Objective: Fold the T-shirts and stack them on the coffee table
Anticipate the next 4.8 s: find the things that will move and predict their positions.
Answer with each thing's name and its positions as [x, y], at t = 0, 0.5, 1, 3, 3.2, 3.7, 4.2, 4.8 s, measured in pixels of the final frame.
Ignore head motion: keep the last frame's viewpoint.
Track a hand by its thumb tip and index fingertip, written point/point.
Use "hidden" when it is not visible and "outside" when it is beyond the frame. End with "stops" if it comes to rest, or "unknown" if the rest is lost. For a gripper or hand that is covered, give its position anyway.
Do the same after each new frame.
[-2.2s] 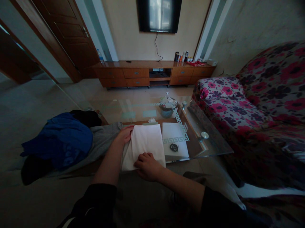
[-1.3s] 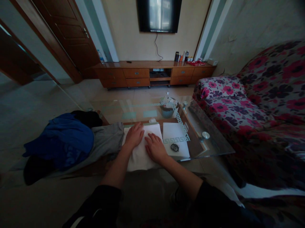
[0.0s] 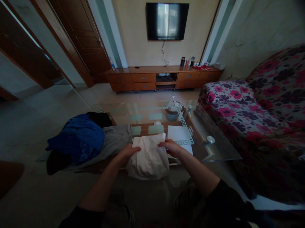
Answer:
white T-shirt: [149, 156] [156, 160] [161, 159] [195, 131] stops
left hand: [141, 148]/[141, 144] [146, 155]/[149, 139] [152, 154]/[154, 139] [151, 145]/[153, 143] stops
right hand: [158, 146]/[158, 143] [182, 139]/[168, 145] [167, 152]/[163, 150] [213, 138]/[212, 137] [194, 129]/[194, 126] [184, 124]/[187, 117] [178, 126]/[181, 121] [176, 123]/[179, 119]

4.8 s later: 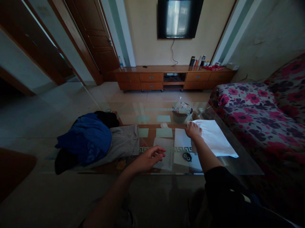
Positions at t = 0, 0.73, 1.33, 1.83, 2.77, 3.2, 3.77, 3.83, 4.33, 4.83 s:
white T-shirt: [212, 137] [213, 138] [211, 137] [212, 138] [224, 141] stops
blue Yantai Marathon T-shirt: [87, 139] [87, 139] [87, 139] [87, 139] [87, 139] [85, 134] [85, 135] [95, 139] [161, 157] [167, 155]
left hand: [164, 155]/[166, 153] [164, 157]/[166, 154] [163, 156]/[166, 153] [148, 152]/[150, 148] [135, 154]/[137, 148] [108, 144]/[93, 143] [124, 136]/[124, 138] [137, 143]/[138, 142] [154, 158]/[155, 152] [152, 151]/[152, 154]
right hand: [187, 128]/[190, 124] [186, 127]/[188, 119] [187, 129]/[191, 125] [192, 141]/[194, 132] [191, 140]/[193, 134] [186, 145]/[185, 140] [172, 150]/[170, 146] [167, 158]/[165, 146] [181, 140]/[178, 142] [190, 138]/[195, 131]

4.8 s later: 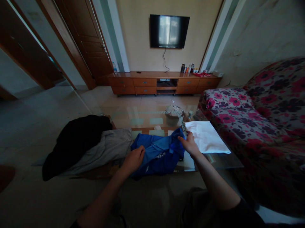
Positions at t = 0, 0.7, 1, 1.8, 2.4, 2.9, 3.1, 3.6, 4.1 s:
blue Yantai Marathon T-shirt: [159, 154] [157, 158] [159, 157] [161, 157] [163, 151] [153, 162] [155, 165] [158, 158] [159, 172]
left hand: [145, 151]/[145, 154] [153, 159]/[151, 153] [152, 159]/[151, 148] [151, 157]/[152, 148] [133, 141]/[133, 138] [150, 161]/[153, 154] [150, 161]/[152, 156] [144, 143]/[144, 140] [147, 182]/[156, 162]
right hand: [179, 136]/[184, 131] [166, 146]/[164, 148] [172, 135]/[163, 139] [178, 133]/[178, 131] [211, 122]/[214, 124] [157, 166]/[153, 149] [163, 146]/[162, 155] [177, 134]/[175, 139] [153, 167]/[145, 150]

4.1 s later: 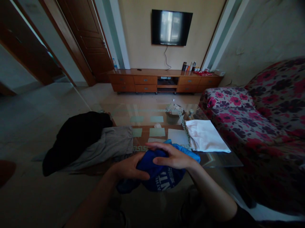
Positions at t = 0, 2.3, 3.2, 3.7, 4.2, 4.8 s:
blue Yantai Marathon T-shirt: [160, 169] outside [157, 138] [156, 138] [155, 144] [155, 143]
right hand: [154, 163]/[146, 147] outside [221, 98]/[217, 97] [190, 103]/[187, 102] [180, 112]/[178, 112] [166, 119]/[168, 121]

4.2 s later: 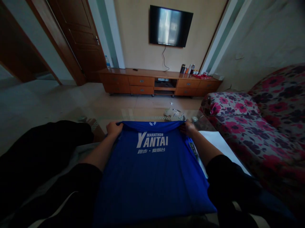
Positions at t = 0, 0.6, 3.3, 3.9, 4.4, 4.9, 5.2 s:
blue Yantai Marathon T-shirt: [152, 168] [152, 165] [154, 168] [155, 165] [160, 166] stops
left hand: [123, 124]/[122, 124] [138, 128]/[137, 132] [113, 140]/[112, 138] [106, 138]/[103, 136] [134, 146]/[138, 142] [119, 146]/[122, 143] [113, 148]/[115, 146]
right hand: [184, 122]/[182, 122] [166, 131]/[169, 134] [151, 186]/[145, 182] [140, 193]/[133, 189] [141, 192]/[134, 186] [146, 187]/[140, 182] [146, 186]/[141, 183]

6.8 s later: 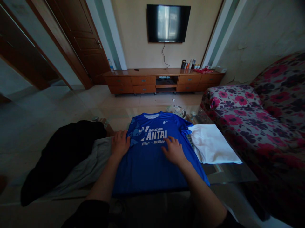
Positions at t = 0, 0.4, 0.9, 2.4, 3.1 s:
left hand: [130, 137]/[128, 131] [148, 145]/[148, 139] stops
right hand: [164, 147]/[164, 139] [187, 132]/[189, 130] [193, 124]/[196, 123] [178, 132]/[177, 127] [170, 135]/[176, 129]

